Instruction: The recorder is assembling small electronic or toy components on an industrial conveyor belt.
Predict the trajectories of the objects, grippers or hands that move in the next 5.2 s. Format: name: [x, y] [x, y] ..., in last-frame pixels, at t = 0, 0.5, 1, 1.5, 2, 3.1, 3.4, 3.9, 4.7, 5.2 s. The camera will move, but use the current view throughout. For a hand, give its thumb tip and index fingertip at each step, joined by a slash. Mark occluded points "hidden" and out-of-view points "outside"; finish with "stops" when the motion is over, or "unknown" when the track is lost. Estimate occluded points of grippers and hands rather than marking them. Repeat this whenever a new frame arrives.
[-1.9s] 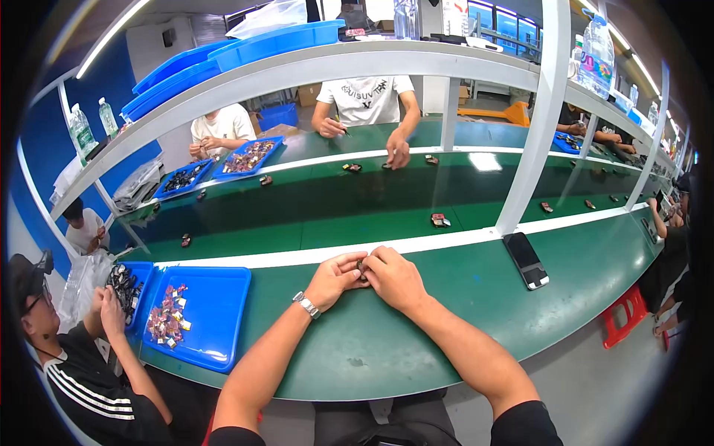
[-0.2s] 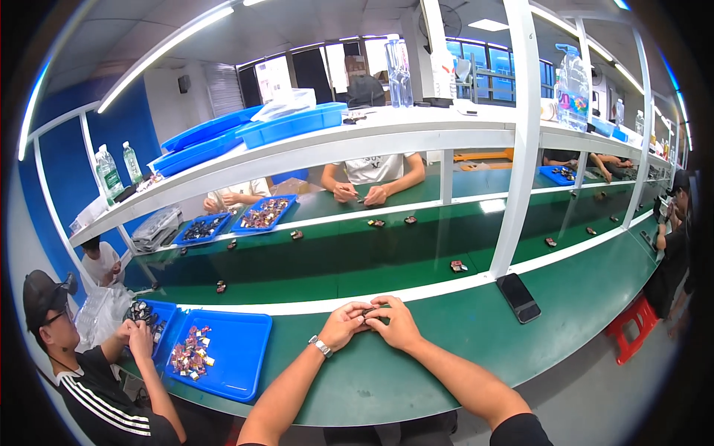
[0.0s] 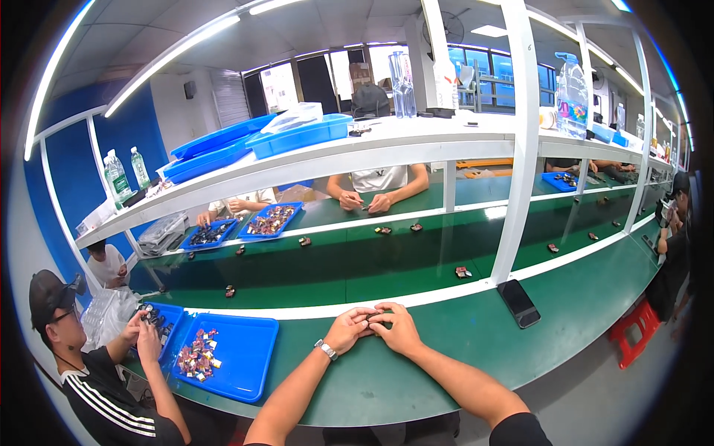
small black electronic module with ribbon cable: [369, 320] [362, 319] [364, 317] [359, 317] [364, 316] [373, 320] [382, 305] [393, 296] stops
small black electronic module with ribbon cable: [230, 291] [230, 291] [230, 291] [230, 291] [230, 291] [230, 291] [230, 291] [230, 291] [286, 284] [323, 336]
left hand: [367, 320]/[373, 311] [367, 318]/[373, 309] [367, 319]/[372, 309] [367, 320]/[371, 310] [369, 321]/[374, 312] [369, 323]/[373, 312] [351, 312]/[354, 306] [321, 295]/[321, 292] [290, 287]/[285, 280] [360, 331]/[363, 304]
right hand: [374, 326]/[372, 320] [374, 325]/[370, 318] [374, 326]/[369, 318] [373, 321]/[374, 317] [374, 322]/[375, 318] [375, 319]/[378, 312] [397, 293]/[400, 291] [395, 300]/[399, 294] [383, 312]/[381, 308] [374, 314]/[369, 309]

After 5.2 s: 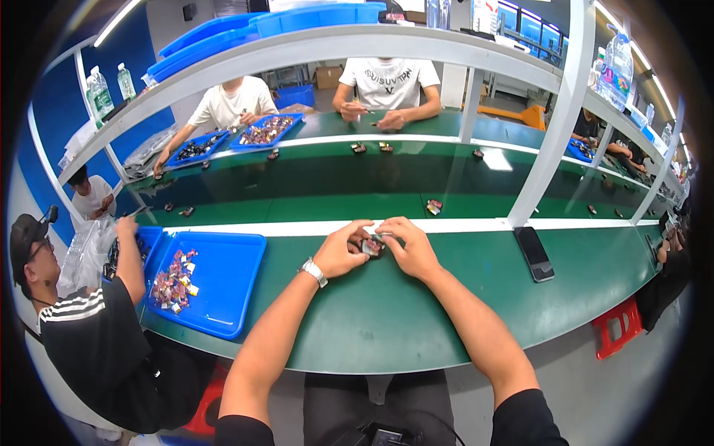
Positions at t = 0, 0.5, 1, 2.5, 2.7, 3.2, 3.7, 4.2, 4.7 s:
small black electronic module with ribbon cable: [371, 244] [367, 260] [375, 253] [388, 250] [390, 248] [389, 246] [387, 239] [386, 240] [383, 244]
left hand: [366, 257]/[372, 225] [371, 248]/[373, 221] [370, 247]/[378, 233] [367, 246]/[372, 236] stops
right hand: [385, 238]/[380, 231] [383, 252]/[374, 240] [381, 255]/[381, 247] unknown

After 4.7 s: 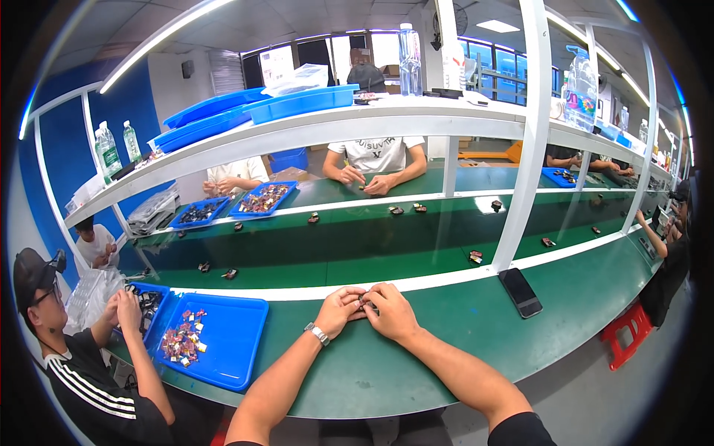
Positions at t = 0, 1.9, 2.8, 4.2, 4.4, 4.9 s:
small black electronic module with ribbon cable: [366, 304] [374, 301] [372, 298] [404, 268] stops
small black electronic module with ribbon cable: [230, 273] [230, 273] [230, 273] [359, 305] [363, 309] [363, 299]
left hand: [359, 302]/[364, 292] [364, 304]/[367, 292] [356, 298]/[359, 290] [370, 309]/[373, 290] stops
right hand: [368, 305]/[368, 300] [372, 300]/[375, 288] [378, 290]/[380, 281] [371, 304]/[367, 292] [375, 304]/[371, 294] [376, 303]/[373, 297]

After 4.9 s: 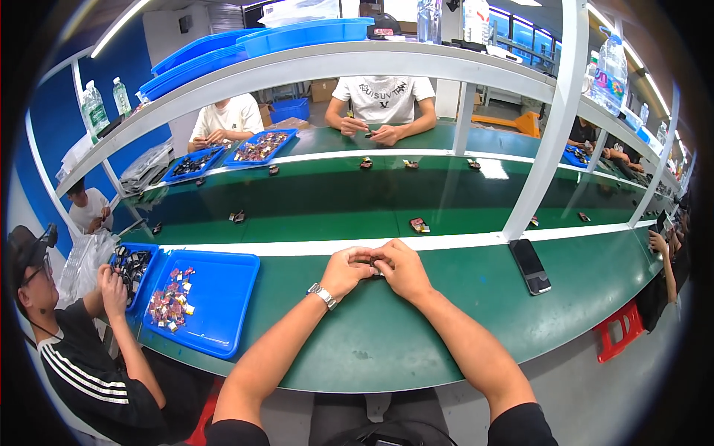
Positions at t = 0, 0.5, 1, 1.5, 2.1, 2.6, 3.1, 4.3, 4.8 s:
small black electronic module with ribbon cable: [374, 265] [376, 260] [374, 259] [380, 266] [382, 264] [383, 267] [378, 271] [389, 269] [386, 271]
left hand: [374, 270]/[375, 255] [371, 267]/[373, 251] [372, 269]/[374, 251] [371, 269]/[376, 257] [371, 266]/[376, 255] [370, 266]/[375, 255] [361, 264]/[367, 259] [376, 263]/[379, 263] [375, 264]/[378, 268]
right hand: [378, 262]/[375, 255] [381, 267]/[376, 260] [379, 265]/[378, 260] [382, 274]/[380, 271] [379, 272]/[377, 268] [381, 270]/[379, 266] [402, 266]/[403, 264] [388, 265]/[387, 261] [383, 268]/[382, 257]

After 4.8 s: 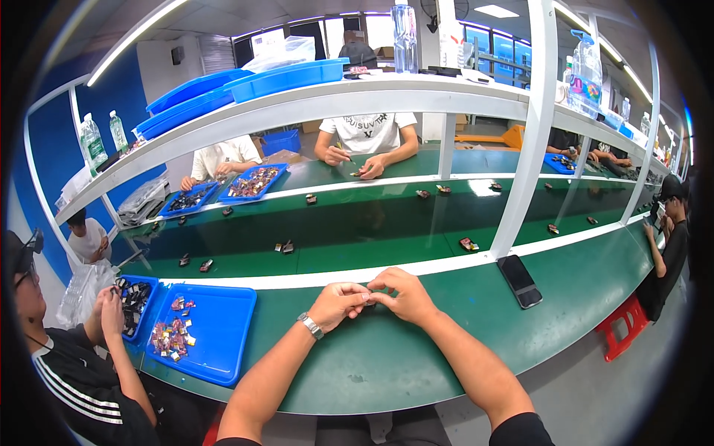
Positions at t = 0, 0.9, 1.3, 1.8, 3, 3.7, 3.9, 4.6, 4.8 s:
small black electronic module with ribbon cable: [369, 300] [364, 305] stops
left hand: [365, 293]/[369, 296] [352, 300]/[353, 299] [350, 297]/[352, 297] [348, 299]/[351, 297] [347, 297]/[350, 297] [349, 300]/[350, 298] [348, 301]/[350, 299] [349, 304]/[349, 303] [348, 300]/[350, 297]
right hand: [373, 296]/[371, 286] [366, 303]/[365, 299] [362, 305]/[361, 302] stops

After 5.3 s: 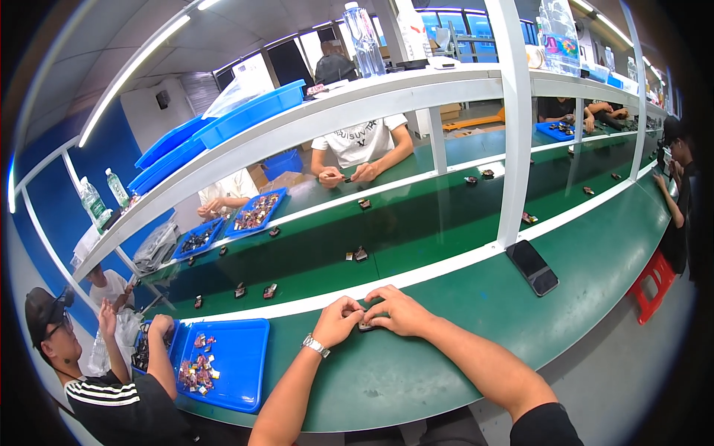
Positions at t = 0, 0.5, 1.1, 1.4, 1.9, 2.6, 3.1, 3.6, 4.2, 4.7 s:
small black electronic module with ribbon cable: [366, 323] [366, 314] [369, 312] [368, 308] [368, 308] [365, 308] [368, 308] [369, 310] stops
left hand: [361, 314]/[359, 311] [361, 309]/[367, 299] [364, 308]/[369, 300] [363, 309]/[367, 300] [364, 308]/[368, 299] [362, 307]/[366, 296] [364, 305]/[369, 295] stops
right hand: [372, 324]/[369, 321] [374, 313]/[371, 310] [374, 313]/[373, 309] [373, 314]/[370, 309] [373, 313]/[367, 309] [371, 313]/[364, 308] [377, 305]/[374, 302] stops

